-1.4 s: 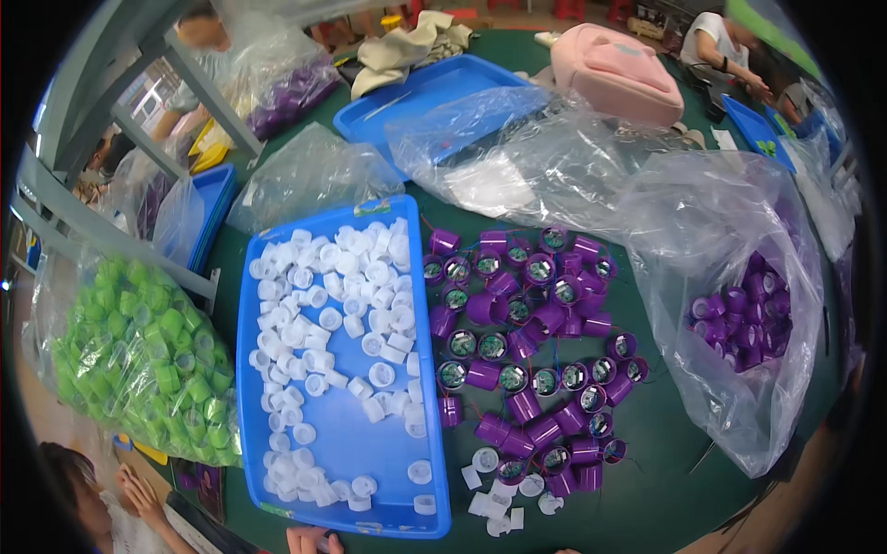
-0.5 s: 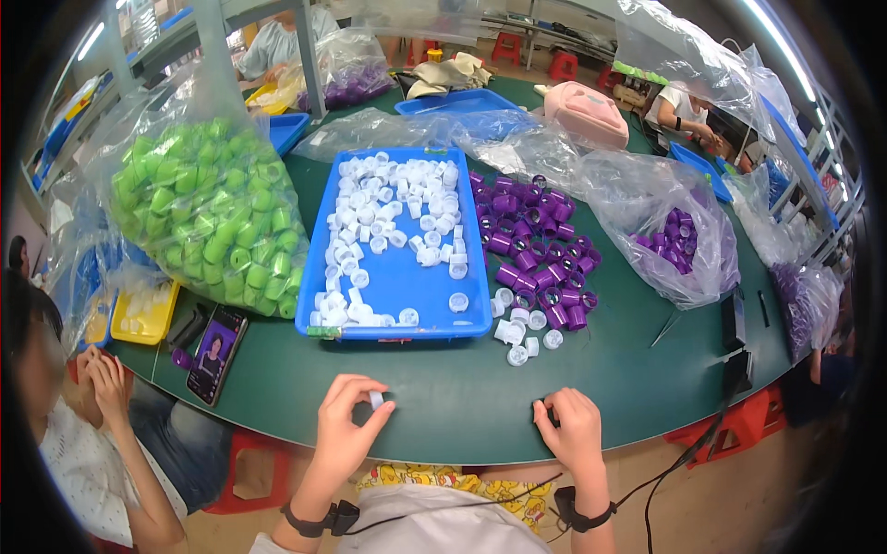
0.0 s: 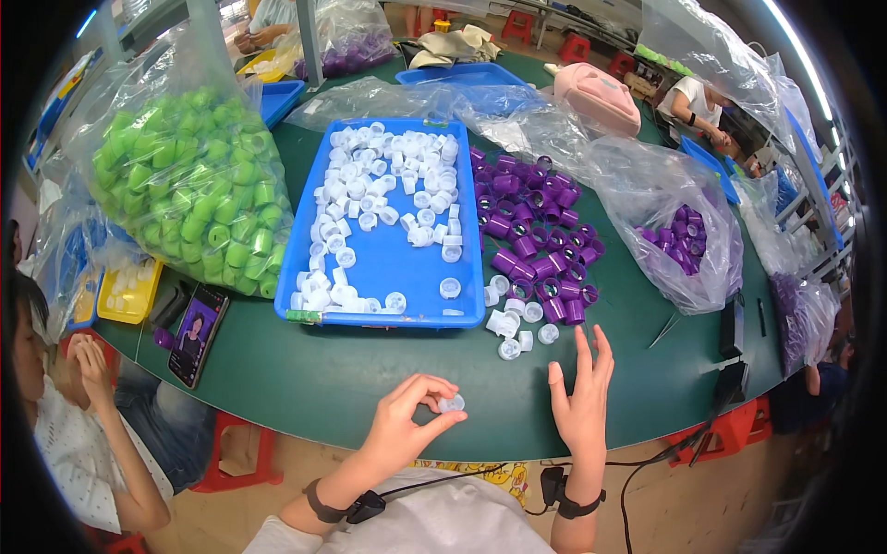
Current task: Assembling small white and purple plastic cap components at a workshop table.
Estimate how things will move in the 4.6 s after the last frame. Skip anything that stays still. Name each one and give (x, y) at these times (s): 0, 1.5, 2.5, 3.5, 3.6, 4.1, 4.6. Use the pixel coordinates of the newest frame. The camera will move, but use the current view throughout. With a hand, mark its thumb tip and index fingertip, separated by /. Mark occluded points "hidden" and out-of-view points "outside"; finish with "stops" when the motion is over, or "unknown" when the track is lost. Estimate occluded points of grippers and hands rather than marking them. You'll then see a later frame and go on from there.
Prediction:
white plastic cap: (452, 404) hidden hidden hidden hidden hidden (471, 446)
purple housing with wires: (574, 310) (492, 447) (488, 440) (537, 454) (543, 458) (553, 465) (546, 470)
left hand: (454, 415)/(449, 400) (501, 455)/(491, 430) (494, 436)/(476, 420) (480, 421)/(475, 437) (482, 426)/(477, 438) (494, 436)/(485, 447) (483, 453)/(491, 430)
right hand: (559, 367)/(581, 334) (561, 416)/(580, 383) (508, 426)/(506, 415) (502, 436)/(509, 421) (499, 438)/(510, 421) (501, 449)/(514, 437) (509, 452)/(521, 441)

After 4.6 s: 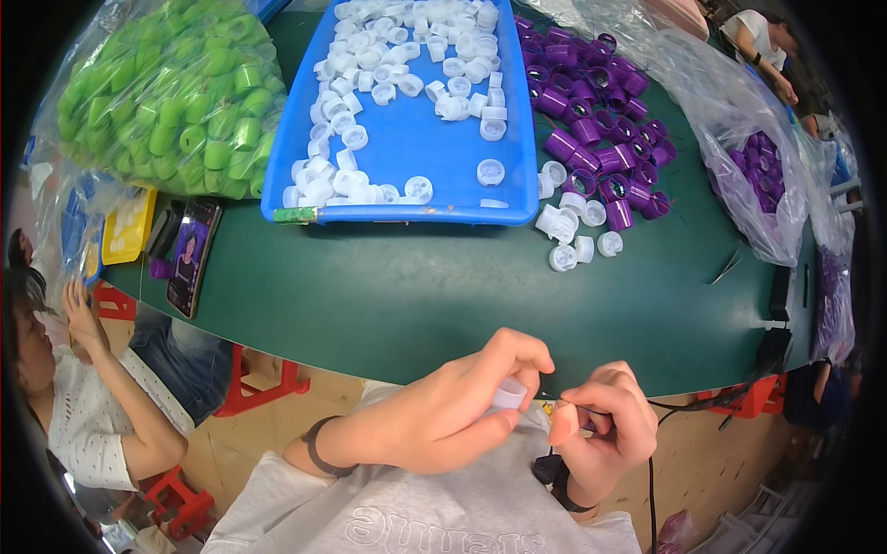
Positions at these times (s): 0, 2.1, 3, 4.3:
white plastic cap: (509, 395) (527, 415) (535, 419) (523, 420)
purple housing with wires: (588, 420) hidden hidden (561, 438)
left hand: (523, 406)/(535, 376) (508, 454)/(524, 386) (515, 461)/(533, 401) (505, 471)/(522, 401)
right hand: (553, 402)/(572, 394) (493, 473)/(552, 426) (490, 481)/(548, 433) (515, 438)/(552, 429)

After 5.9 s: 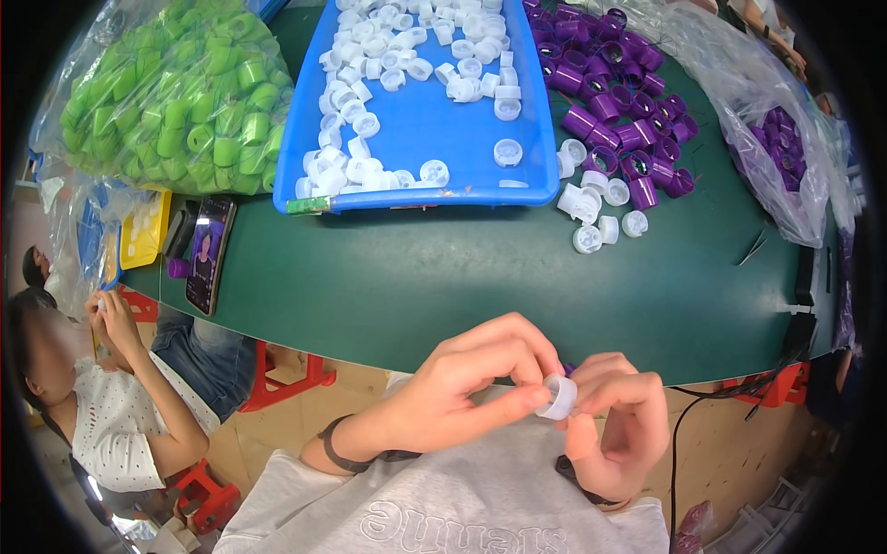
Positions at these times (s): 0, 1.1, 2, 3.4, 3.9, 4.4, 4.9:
white plastic cap: (557, 397) (539, 366) (550, 393) (551, 396) (554, 395) (552, 392) (553, 388)
purple housing with wires: (571, 373) (608, 412) (612, 431) (615, 411) (611, 406) (607, 404) (605, 402)
left hand: (541, 401)/(524, 404) (530, 387)/(532, 368) (538, 406)/(540, 354) (547, 390)/(562, 370) (546, 383)/(565, 372) (548, 376)/(566, 372) (548, 380)/(564, 364)
right hand: (558, 415)/(590, 403) (565, 407)/(583, 393) (551, 417)/(585, 405) (572, 404)/(596, 392) (584, 391)/(609, 377) stops

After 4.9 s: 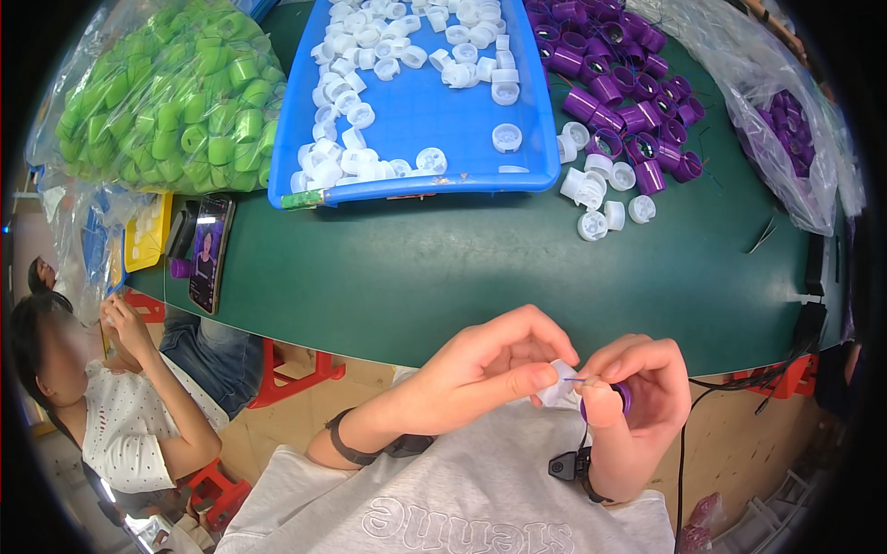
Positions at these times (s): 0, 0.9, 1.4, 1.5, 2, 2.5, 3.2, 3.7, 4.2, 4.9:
white plastic cap: (557, 384) (553, 371) (561, 375) (563, 376) (558, 381) (542, 365) (542, 368) (560, 392) (571, 375) (568, 372)
purple housing with wires: (611, 399) (589, 391) (597, 395) (595, 394) (594, 384) (605, 388) (593, 392) (591, 391) (592, 376) (592, 373)
left hand: (551, 376)/(569, 358) (550, 351)/(560, 344) (542, 382)/(561, 341) (545, 377)/(563, 347) (548, 365)/(555, 366) (535, 340)/(543, 344) (532, 346)/(543, 347) (541, 357)/(546, 367) (541, 383)/(555, 355) (562, 407)/(562, 349)
right hand: (589, 386)/(614, 372) (597, 363)/(605, 359) (622, 358)/(596, 370) (617, 364)/(596, 366) (514, 439)/(580, 354) (558, 373)/(594, 357) (553, 374)/(581, 367) (597, 367)/(619, 350) (621, 342)/(619, 315) (634, 370)/(612, 312)

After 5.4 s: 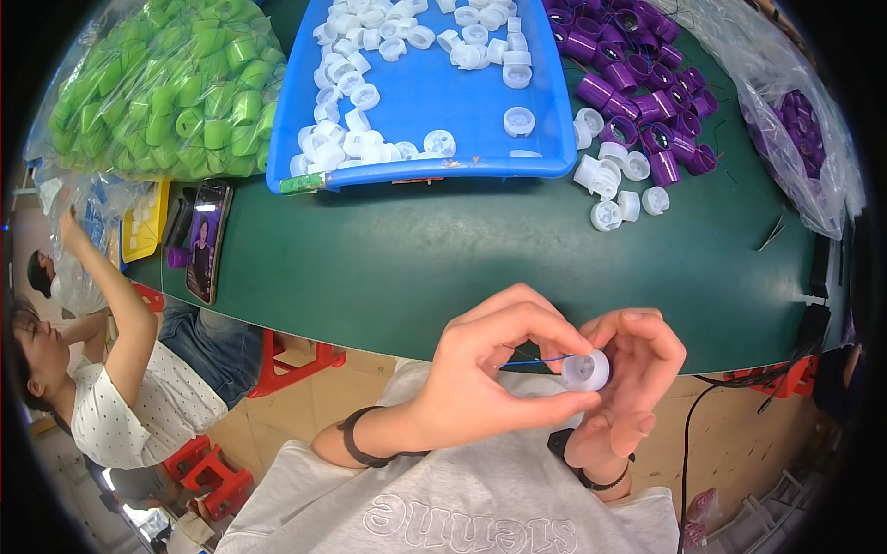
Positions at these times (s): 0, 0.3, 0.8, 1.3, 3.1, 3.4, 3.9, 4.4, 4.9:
white plastic cap: (585, 370) (580, 377) (596, 381) (597, 369) (560, 339) stops
purple housing with wires: (601, 367) (602, 372) (599, 377) (576, 362) (545, 333) stops
left hand: (579, 406)/(581, 350) (576, 408)/(581, 358) (595, 412)/(589, 319) (567, 393)/(588, 335) (535, 348)/(557, 313) (533, 349)/(556, 313) (541, 350)/(552, 312) (541, 352)/(548, 321) (540, 349)/(543, 317)
right hand: (641, 445)/(629, 310) (653, 456)/(641, 314) (674, 423)/(641, 308) (617, 395)/(631, 322) (570, 332)/(587, 329) (569, 336)/(588, 332) (570, 328)/(588, 312) (568, 335)/(577, 316) (569, 335)/(568, 316)

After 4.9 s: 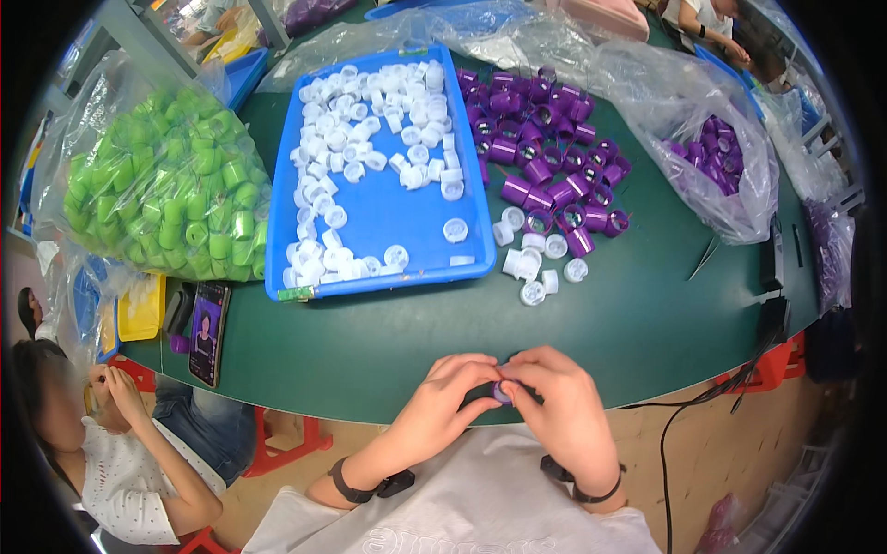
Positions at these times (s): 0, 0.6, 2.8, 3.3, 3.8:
white plastic cap: (503, 392) (535, 384) hidden hidden hidden
purple housing with wires: (498, 389) (527, 379) hidden hidden hidden
left hand: (496, 403)/(494, 377) (524, 398)/(513, 360) (522, 380)/(525, 362) (527, 383)/(529, 366) (537, 385)/(539, 368)
right hand: (514, 387)/(511, 373) (551, 381)/(547, 367) unknown

